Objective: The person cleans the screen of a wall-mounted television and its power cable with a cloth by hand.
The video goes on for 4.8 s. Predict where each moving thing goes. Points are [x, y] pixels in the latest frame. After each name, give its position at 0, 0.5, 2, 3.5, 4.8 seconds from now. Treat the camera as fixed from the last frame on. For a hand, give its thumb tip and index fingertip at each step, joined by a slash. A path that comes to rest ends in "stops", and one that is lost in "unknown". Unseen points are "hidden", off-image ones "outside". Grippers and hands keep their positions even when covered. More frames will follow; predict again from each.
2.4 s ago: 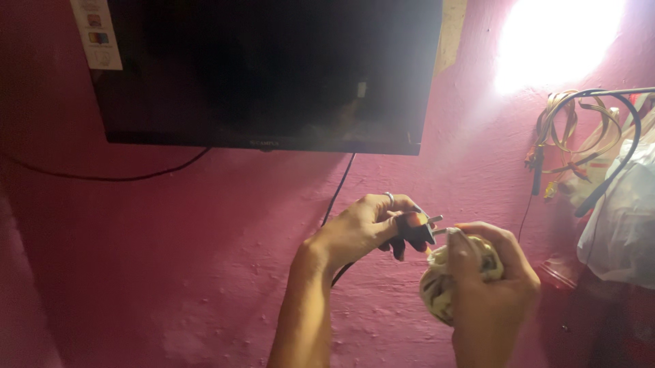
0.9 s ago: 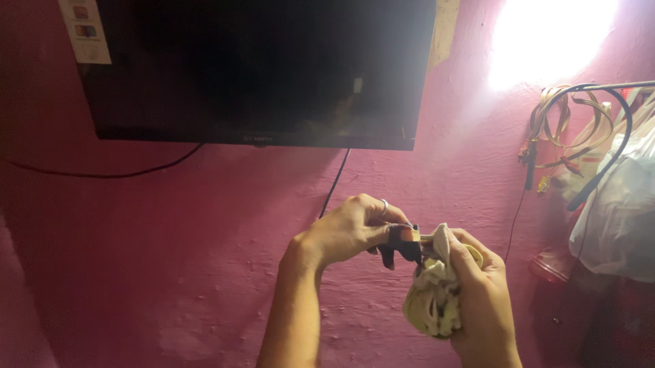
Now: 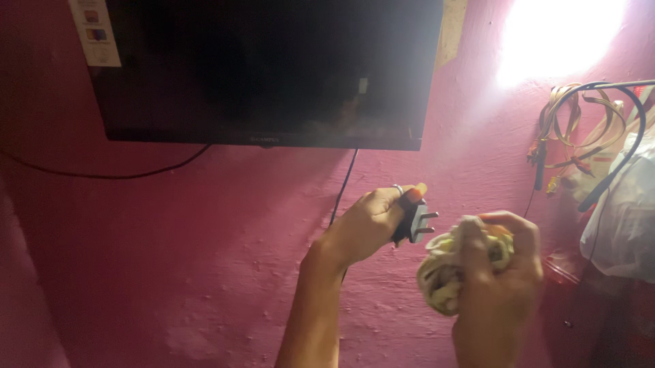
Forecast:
crumpled yellow-white cloth: [448, 271] [430, 282] [418, 287] [392, 287] [428, 197]
black power cable with plug: [411, 221] [413, 224] [423, 224] [402, 207] [382, 274]
left hand: [425, 189]/[415, 231] [429, 192]/[414, 226] [431, 191]/[432, 203] [398, 142]/[415, 180] [422, 161]/[417, 152]
right hand: [480, 225]/[489, 220] [455, 230]/[455, 227] [443, 240]/[445, 234] [403, 230]/[386, 232] [421, 203]/[456, 168]

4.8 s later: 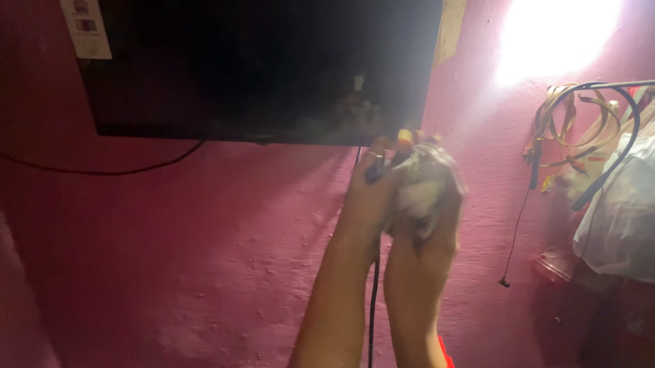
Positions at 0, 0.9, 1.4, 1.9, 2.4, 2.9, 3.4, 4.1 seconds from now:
crumpled yellow-white cloth: [421, 192] [438, 209] [434, 204] [409, 207] [438, 212] [374, 221] [366, 227] [391, 197]
black power cable with plug: [376, 271] [375, 245] [385, 257] [359, 254] [378, 243] [353, 283] [342, 273] [362, 283]
left hand: [414, 157]/[409, 148] [381, 153]/[397, 148] [391, 175]/[404, 162] [370, 162]/[401, 166] [402, 175]/[399, 160] [347, 151]/[356, 160] [331, 141]/[358, 144] [368, 145]/[399, 164]
right hand: [414, 199]/[449, 164] [421, 215]/[448, 198] [421, 224]/[462, 188] [392, 219]/[416, 179] [389, 220]/[405, 192] [371, 240]/[374, 186] [376, 248]/[361, 193] [401, 220]/[402, 162]

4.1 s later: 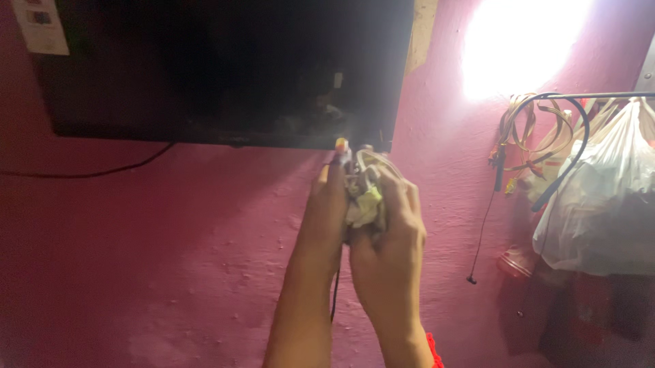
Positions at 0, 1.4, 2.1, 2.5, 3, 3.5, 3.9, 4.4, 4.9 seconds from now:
crumpled yellow-white cloth: [363, 196] [346, 223] [365, 195] [364, 195] [367, 197] [375, 191] [362, 191] [355, 195] [346, 199]
black power cable with plug: [337, 281] [331, 282] [350, 261] [347, 254] [356, 261] [363, 259] [356, 278] [351, 267] [350, 285]
left hand: [342, 145]/[373, 164] [295, 142]/[331, 152] [335, 154]/[368, 159] [329, 150]/[359, 161] [332, 157]/[367, 162] [337, 158]/[371, 175] [321, 161]/[359, 158] [316, 157]/[354, 157] [308, 159]/[346, 155]
right hand: [373, 219]/[373, 163] [342, 239]/[327, 197] [360, 197]/[367, 172] [361, 194]/[363, 169] [364, 198]/[366, 173] [367, 192]/[370, 165] [357, 200]/[351, 171] [352, 206]/[344, 178] [341, 207]/[334, 179]

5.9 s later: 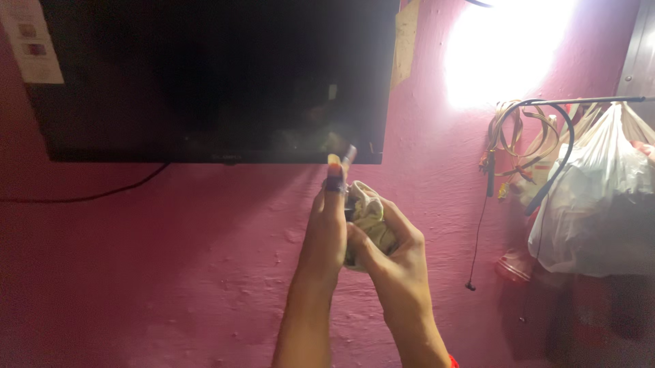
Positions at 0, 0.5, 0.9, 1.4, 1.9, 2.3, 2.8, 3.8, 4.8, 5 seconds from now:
crumpled yellow-white cloth: [369, 223] [386, 223] [375, 220] [383, 222] [366, 219] [331, 219] [347, 209] [387, 210] [350, 210] [366, 189]
black power cable with plug: [349, 216] [346, 286] [338, 296] [355, 214] [325, 280] [329, 287] [342, 284] [363, 316] [337, 296] [348, 297]
left hand: [332, 165]/[354, 157] [379, 186]/[378, 185] [312, 163]/[354, 196] [331, 170]/[357, 187] [310, 160]/[325, 159] [299, 151]/[315, 147] [321, 157]/[333, 155] [348, 182]/[365, 181] [312, 156]/[333, 158] [335, 152]/[355, 154]
right hand: [350, 227]/[355, 190] [365, 220]/[385, 187] [357, 228]/[364, 194] [364, 232]/[371, 200] [357, 229]/[344, 194] [324, 219]/[319, 190] [348, 213]/[346, 180] [375, 213]/[390, 188] [348, 228]/[345, 186] [357, 193]/[361, 163]

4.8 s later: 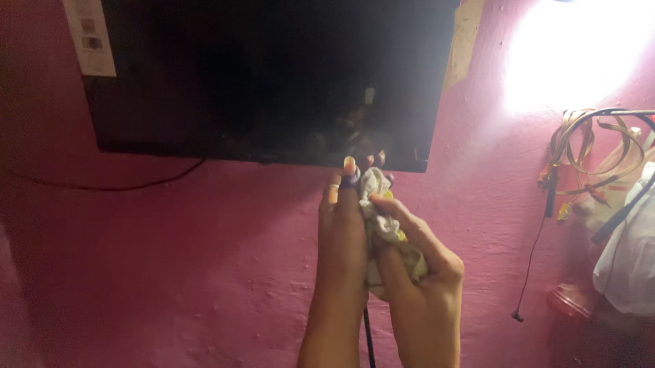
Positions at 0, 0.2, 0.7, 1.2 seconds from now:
crumpled yellow-white cloth: [387, 230] [406, 209] [389, 221] [390, 237]
black power cable with plug: [366, 322] [379, 325] [362, 306] [363, 315]
left hand: [348, 169]/[369, 171] [373, 166]/[393, 169] [345, 160]/[369, 153] [356, 159]/[383, 153]
right hand: [384, 250]/[382, 203] [396, 212]/[401, 180] [380, 233]/[377, 196] [384, 239]/[383, 203]

